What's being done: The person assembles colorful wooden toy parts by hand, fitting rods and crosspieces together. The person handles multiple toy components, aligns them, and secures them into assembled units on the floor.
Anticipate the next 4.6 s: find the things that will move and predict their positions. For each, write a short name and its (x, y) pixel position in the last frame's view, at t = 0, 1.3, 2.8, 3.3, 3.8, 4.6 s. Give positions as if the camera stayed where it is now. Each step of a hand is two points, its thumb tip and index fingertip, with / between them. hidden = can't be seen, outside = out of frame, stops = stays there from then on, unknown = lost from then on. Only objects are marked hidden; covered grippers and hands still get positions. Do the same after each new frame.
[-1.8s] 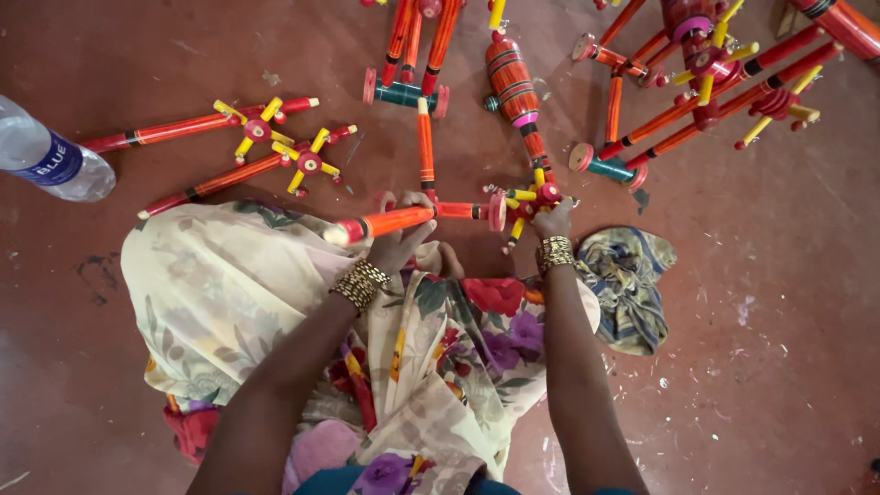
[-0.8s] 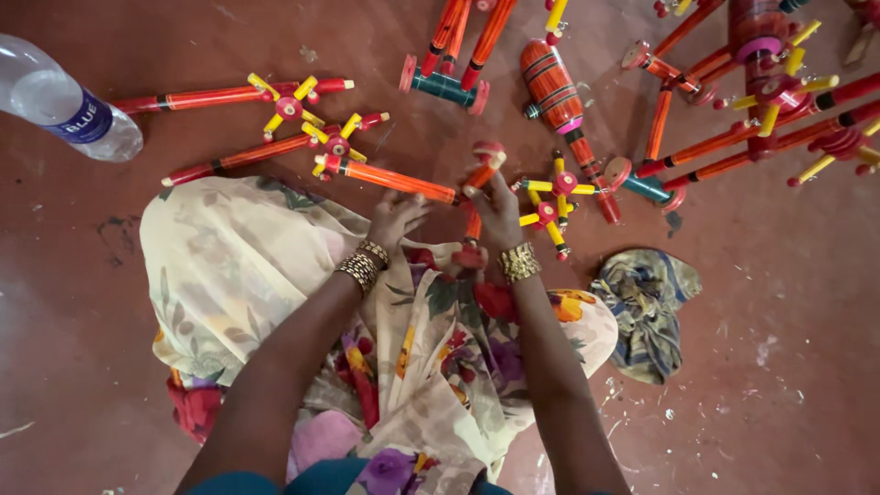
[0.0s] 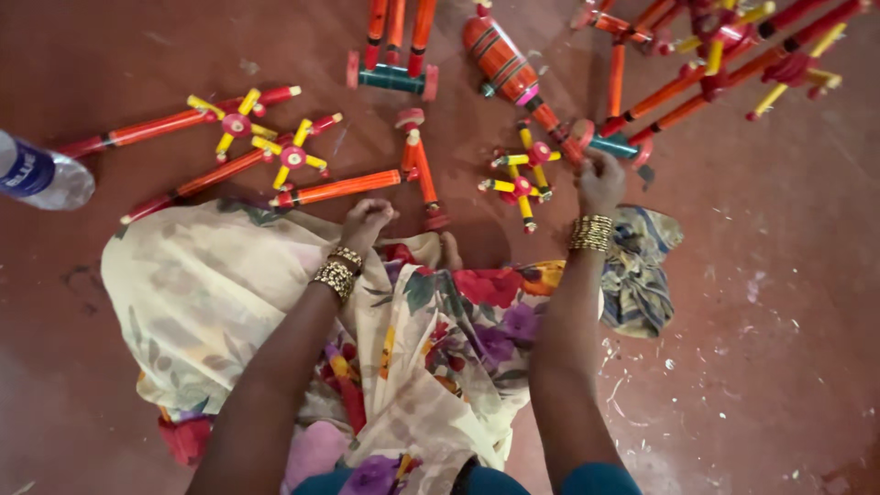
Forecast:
orange-red rod with yellow spinner: (234, 168) (208, 199) (378, 208) (470, 240) (483, 210) (517, 196)
left hand: (397, 193)/(394, 187) (300, 196)/(254, 154) (263, 176)/(272, 155) (371, 250)/(373, 220) (395, 263)/(394, 240) (373, 232)/(372, 210)
right hand: (575, 153)/(572, 144) (489, 211)/(490, 191) (423, 198)/(430, 179) (515, 231)/(528, 212) (445, 241)/(466, 202) (478, 204)/(494, 184)

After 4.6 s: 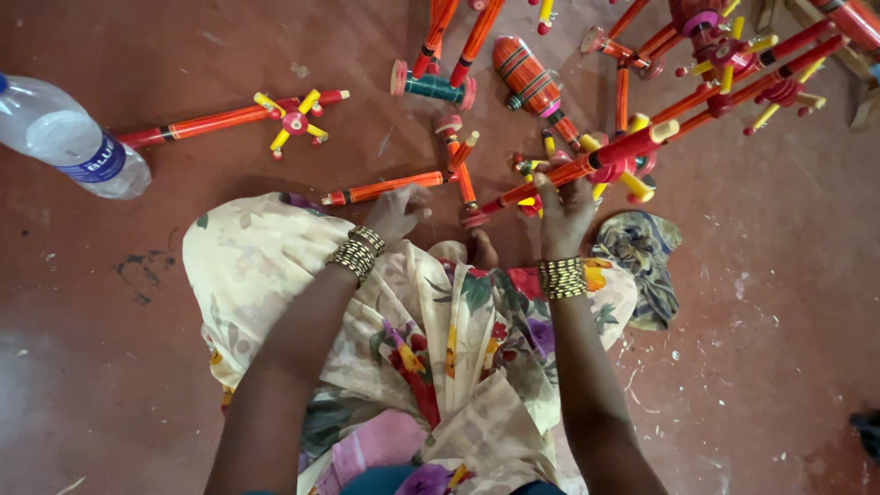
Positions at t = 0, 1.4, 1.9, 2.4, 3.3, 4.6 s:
orange T-shaped wheeled toy base: (448, 176) (448, 176) (448, 176) (448, 176) (430, 172) (455, 160)
orange-red rod with yellow spinner: (577, 168) (579, 164) (597, 150) (580, 167) (516, 147) (539, 136)
left hand: (432, 211)/(429, 192) (549, 161)/(550, 138) (648, 172)/(647, 116) (649, 106)/(623, 110) (396, 174)/(396, 147) (421, 158)/(413, 153)
right hand: (541, 177)/(556, 159) (538, 173)/(556, 159) (516, 183)/(529, 164) (488, 193)/(491, 182) (494, 173)/(489, 161) (509, 169)/(516, 151)

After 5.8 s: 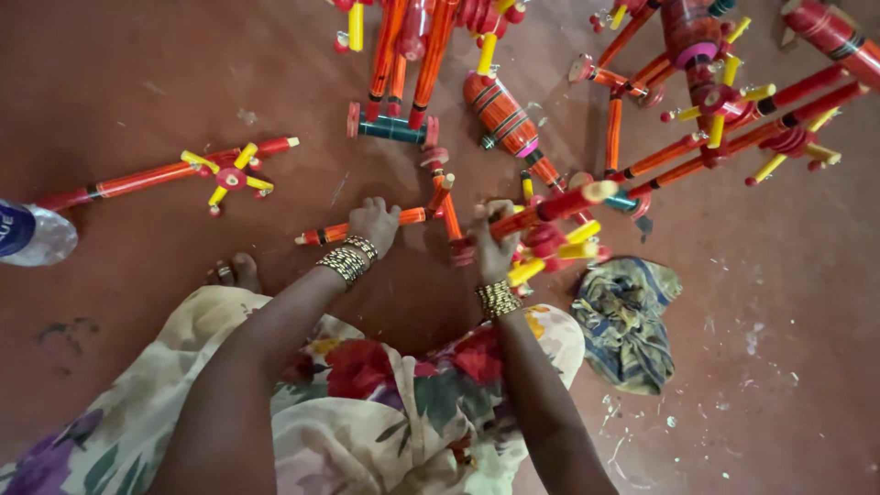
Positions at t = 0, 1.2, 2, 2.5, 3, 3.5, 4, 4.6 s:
orange T-shaped wheeled toy base: (430, 212) (425, 232) (420, 230) (426, 230) (428, 226) (428, 231) (430, 222) (430, 219)
orange-red rod with yellow spinner: (533, 214) (534, 212) (523, 211) (537, 182) (530, 171) (552, 159) (532, 164) (542, 159)
left hand: (391, 219)/(392, 211) (430, 238)/(413, 195) (428, 234)/(413, 191) (434, 238)/(421, 200) (438, 237)/(424, 203) (438, 236)/(423, 205) (440, 231)/(425, 194) (438, 228)/(424, 192)
right hand: (477, 212)/(486, 217) (488, 198)/(492, 208) (475, 193)/(478, 204) (483, 172)/(486, 189) (478, 167)/(479, 181) (482, 175)/(488, 189) (470, 170)/(482, 180) (496, 152)/(495, 163)

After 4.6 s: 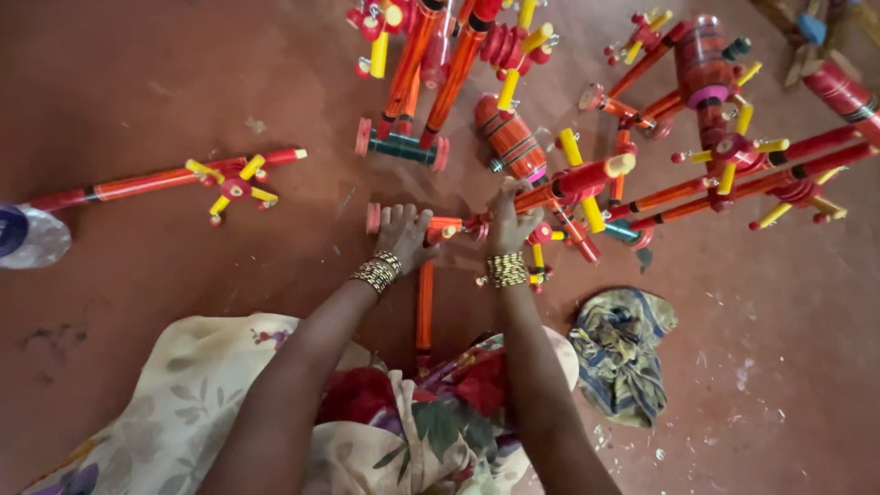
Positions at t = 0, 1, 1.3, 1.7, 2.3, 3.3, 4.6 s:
orange T-shaped wheeled toy base: (432, 239) (434, 238) (436, 242) (434, 248) (418, 253) stops
orange-red rod with yellow spinner: (550, 193) (546, 197) (542, 187) (536, 188) (539, 178) stops
orange-red rod with yellow spinner: (171, 177) (171, 177) (171, 177) (171, 177) (171, 177) (164, 168) (158, 126)
left hand: (439, 250)/(428, 213) (439, 251)/(428, 214) (441, 248)/(429, 211) (446, 252)/(433, 203) (305, 164)/(307, 151) (166, 142)/(180, 156) (176, 102)/(161, 101)
right hand: (504, 182)/(502, 192) (496, 185)/(500, 203) (494, 175)/(497, 195) (482, 178)/(498, 167) (502, 215)/(520, 203) (495, 218)/(504, 209) (498, 208)/(504, 199)

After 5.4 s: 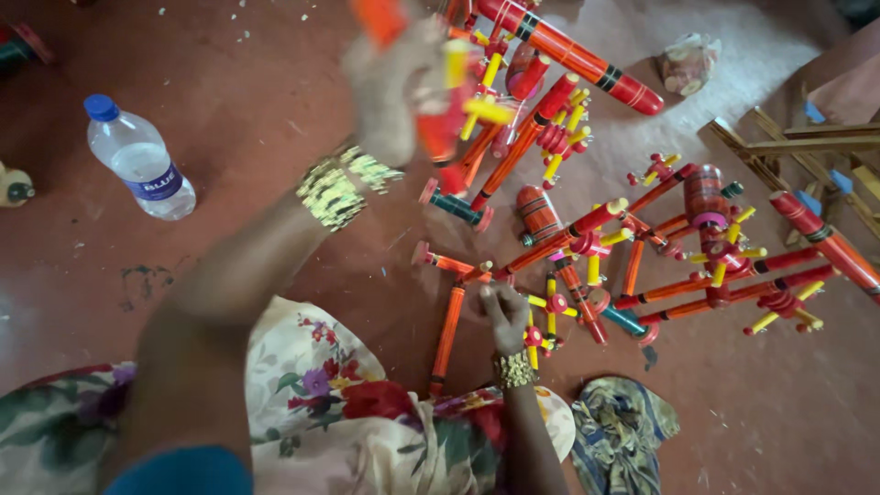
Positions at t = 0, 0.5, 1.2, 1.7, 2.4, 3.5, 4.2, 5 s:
orange-red rod with yellow spinner: (410, 80) (426, 137) (426, 162) (463, 168) (470, 209) (485, 218) (493, 220) (512, 223)
left hand: (427, 42)/(428, 57) (432, 172)/(412, 169) (404, 267)/(403, 257) (438, 225)/(445, 200) (460, 240)/(460, 219) (446, 245)/(453, 236) (421, 202)/(417, 188) (436, 242)/(444, 231)
right hand: (485, 289)/(479, 301) (458, 259)/(455, 269) (422, 232)/(419, 218) (425, 243)/(417, 230) (506, 278)/(511, 269) (494, 214)/(519, 186) (497, 220)/(518, 194) (519, 232)/(539, 210)

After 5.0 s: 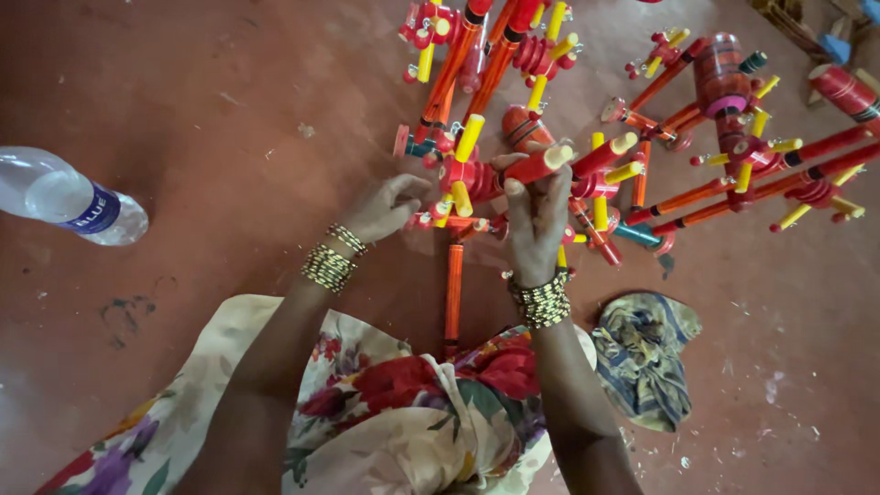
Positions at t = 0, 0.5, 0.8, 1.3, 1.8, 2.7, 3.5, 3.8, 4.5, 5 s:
orange-red rod with yellow spinner: (577, 170) (577, 170) (577, 170) (577, 170) (561, 181) (558, 200) (562, 200) (567, 203) (560, 209) (559, 207)
orange-red rod with yellow spinner: (502, 179) (476, 181) (470, 175) (469, 183) (461, 190) (481, 201) (460, 202) (456, 191) (462, 197) (463, 188)
left hand: (423, 200)/(429, 184) (460, 215)/(453, 184) (480, 192)/(477, 164) (461, 198)/(491, 181) (453, 209)/(481, 193) (483, 212)/(481, 183) (472, 211)/(456, 180) (472, 210)/(463, 197) (463, 199)/(455, 174) (464, 200)/(468, 173)
right hand: (511, 181)/(531, 151) (483, 183)/(503, 151) (472, 177)/(489, 149) (587, 229)/(588, 227) (487, 211)/(495, 205) (490, 207)/(492, 214) (510, 204)/(515, 216) (510, 201)/(513, 220) (507, 197)/(514, 213) (507, 198)/(514, 210)

